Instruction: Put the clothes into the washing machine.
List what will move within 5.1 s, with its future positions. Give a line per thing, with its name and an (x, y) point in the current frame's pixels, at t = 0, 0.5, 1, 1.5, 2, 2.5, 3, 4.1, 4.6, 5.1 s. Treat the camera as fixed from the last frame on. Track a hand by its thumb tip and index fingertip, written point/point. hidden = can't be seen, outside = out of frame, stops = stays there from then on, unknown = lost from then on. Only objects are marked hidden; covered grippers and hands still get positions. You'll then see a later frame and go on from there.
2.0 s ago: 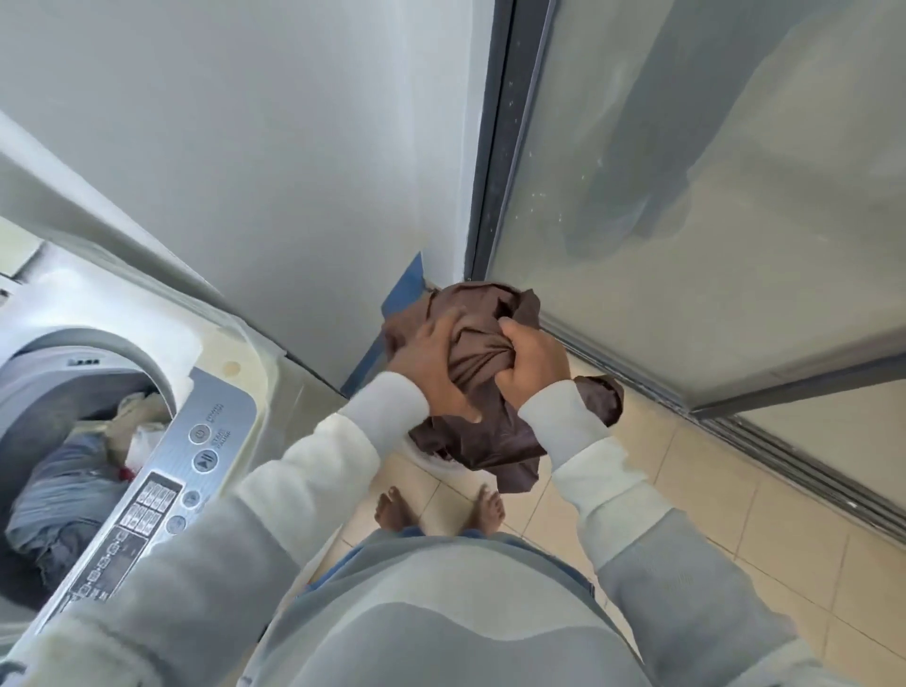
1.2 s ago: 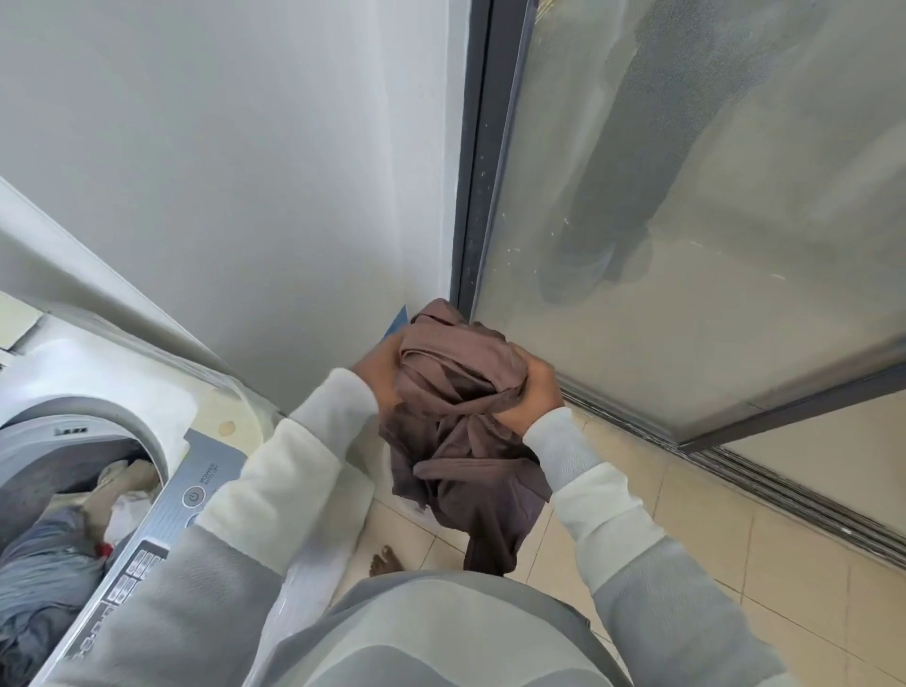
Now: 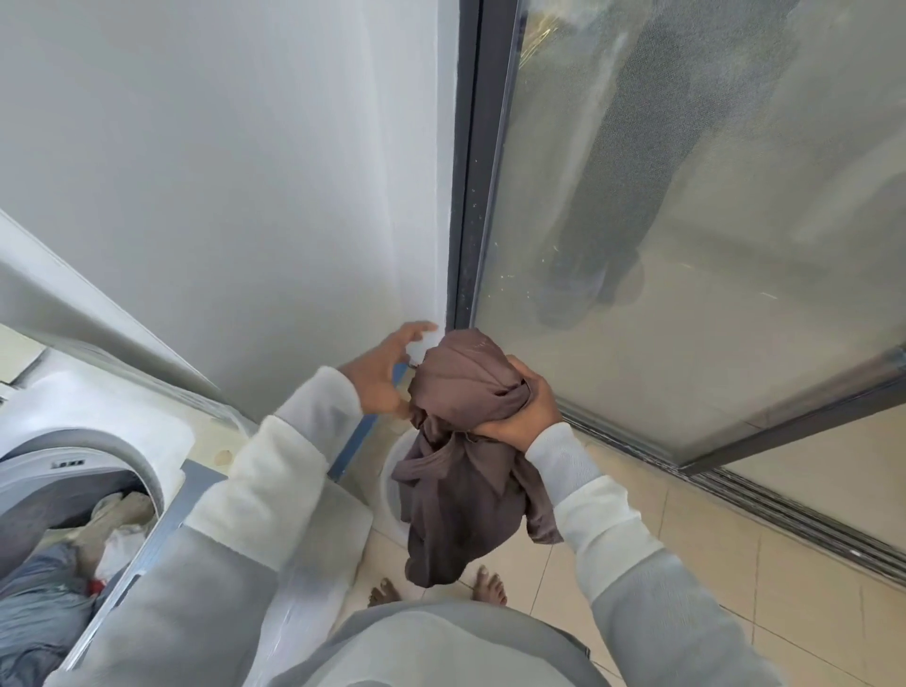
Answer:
plain dark brown cloth: (464, 432) (468, 443) (471, 427) (488, 430) (488, 418) (478, 422) (491, 408) (493, 406) (494, 406) (494, 365)
left hand: (435, 416)/(445, 330) (441, 411)/(445, 380) (474, 372)/(476, 347) (466, 430)/(485, 312) (474, 363)/(459, 325) (466, 416)/(452, 297) (455, 411)/(453, 316) (460, 396)/(453, 341) unknown
right hand: (470, 381)/(461, 371) (439, 438)/(455, 337) (461, 417)/(502, 342) (454, 406)/(464, 328) (474, 448)/(516, 304) (465, 417)/(489, 325) (458, 421)/(480, 294) (469, 438)/(497, 298) (487, 422)/(525, 338) (475, 403)/(515, 279)

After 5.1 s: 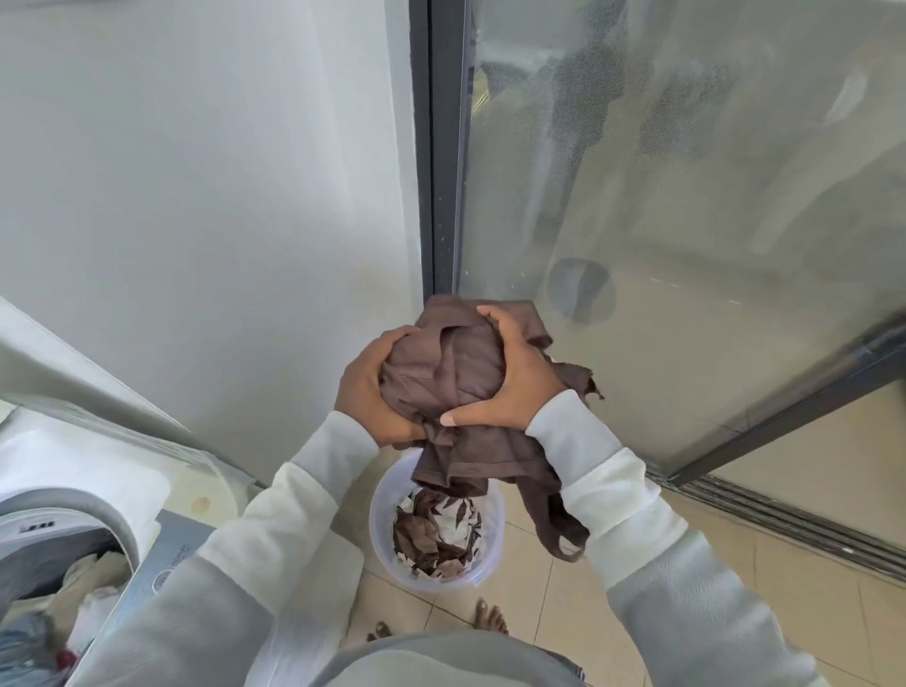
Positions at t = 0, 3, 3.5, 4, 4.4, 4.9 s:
plain dark brown cloth: (460, 390) (393, 327) (197, 469) outside (34, 599) (34, 599)
left hand: (446, 435)/(424, 335) (339, 337)/(338, 320) unknown
right hand: (444, 428)/(476, 307) (464, 297)/(445, 297) unknown

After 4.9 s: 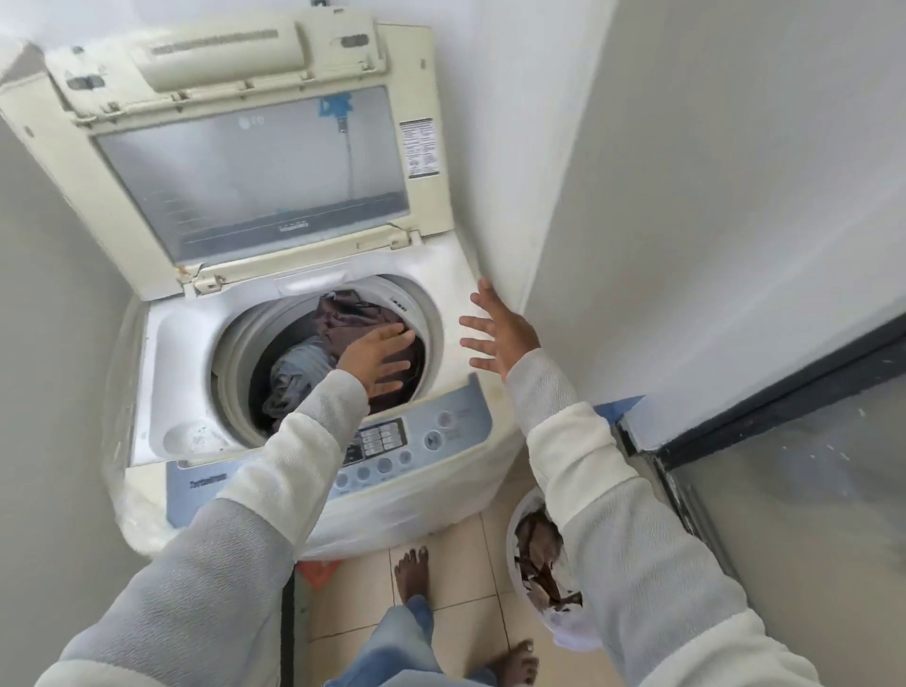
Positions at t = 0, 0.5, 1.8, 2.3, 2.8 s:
brown and cream patterned cloth: (545, 562) (545, 562) hidden (650, 566) (687, 574)
left hand: (413, 337)/(408, 332) (611, 513)/(620, 461) unknown
right hand: (477, 281)/(465, 300) (644, 507)/(666, 490) unknown

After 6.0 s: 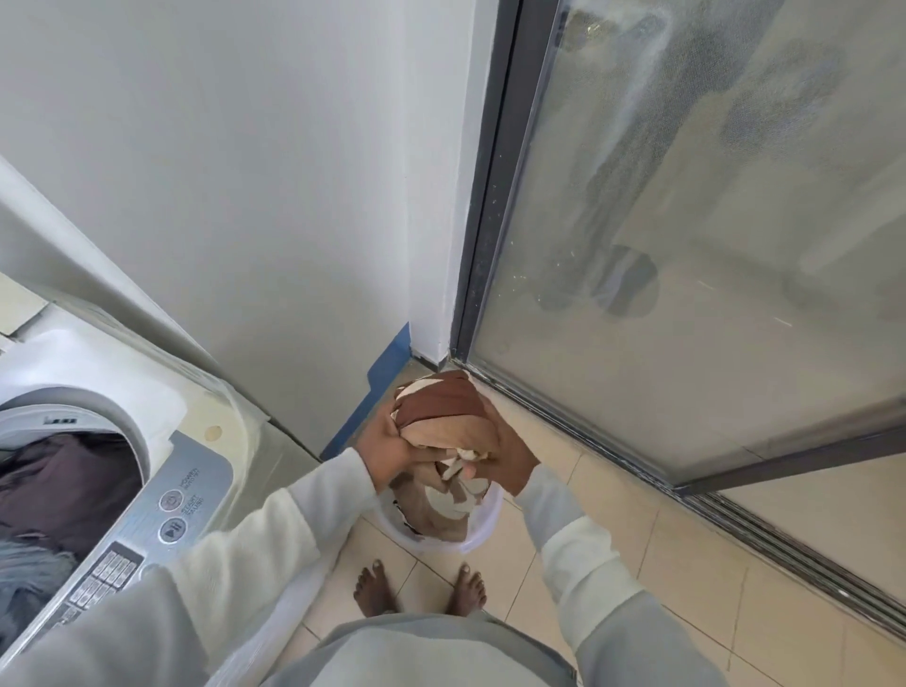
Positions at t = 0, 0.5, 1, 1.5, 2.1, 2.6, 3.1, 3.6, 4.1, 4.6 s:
brown and cream patterned cloth: (442, 446) (445, 464) (437, 453) (440, 453) (439, 441) (430, 440) (436, 436) (434, 426) (433, 414) (432, 422)
left hand: (462, 458)/(443, 393) (459, 501)/(459, 369) (440, 469)/(467, 394) (437, 479)/(440, 344) (445, 439)/(428, 391) (435, 460)/(424, 375) (417, 440)/(422, 385) (420, 465)/(444, 344) (414, 431)/(416, 363) (417, 437)/(428, 357)
right hand: (429, 485)/(438, 403) (446, 453)/(442, 410) (430, 483)/(429, 409) (419, 475)/(435, 378) (428, 494)/(445, 407) (418, 449)/(423, 383) (423, 476)/(450, 394) (417, 437)/(446, 380) (427, 459)/(458, 376) (413, 432)/(433, 353)

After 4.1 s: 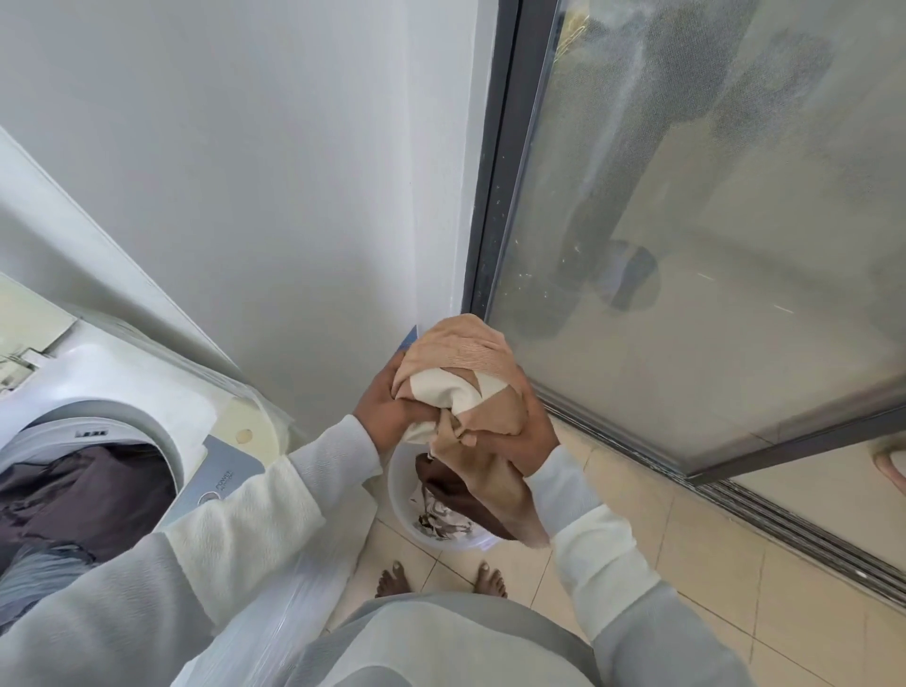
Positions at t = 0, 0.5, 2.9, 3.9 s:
brown and cream patterned cloth: (460, 404) (459, 411) (479, 412) (473, 404)
left hand: (445, 420)/(440, 357) (444, 427)/(451, 350) (462, 464)/(456, 308) (467, 450)/(464, 297)
right hand: (458, 446)/(481, 367) (445, 420)/(456, 346) (481, 414)/(503, 342) (468, 411)/(482, 332)

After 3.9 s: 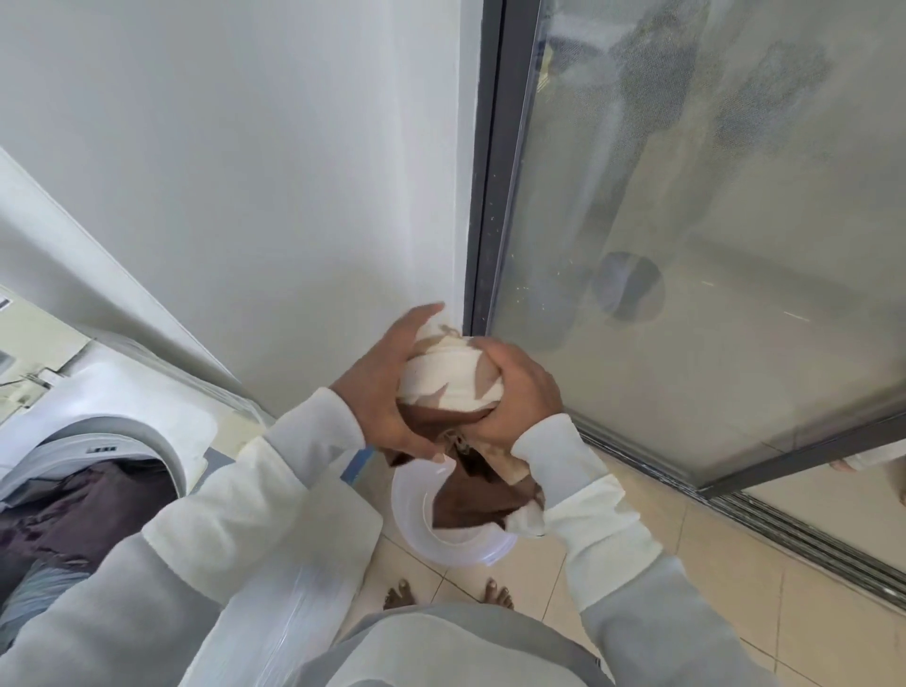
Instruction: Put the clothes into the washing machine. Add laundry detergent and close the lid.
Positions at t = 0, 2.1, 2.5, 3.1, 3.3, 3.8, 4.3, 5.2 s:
brown and cream patterned cloth: (456, 411) (472, 381) (419, 371) (100, 469) (19, 523) (38, 591) (83, 607) (83, 607)
left hand: (449, 456)/(444, 308) (477, 388)/(436, 320) (398, 388)/(361, 357) (68, 510)/(11, 512) outside outside outside outside
right hand: (452, 418)/(465, 341) (479, 389)/(471, 293) (462, 370)/(474, 333) (115, 431)/(148, 416) (16, 497)/(67, 487) (53, 546)/(45, 528) outside outside

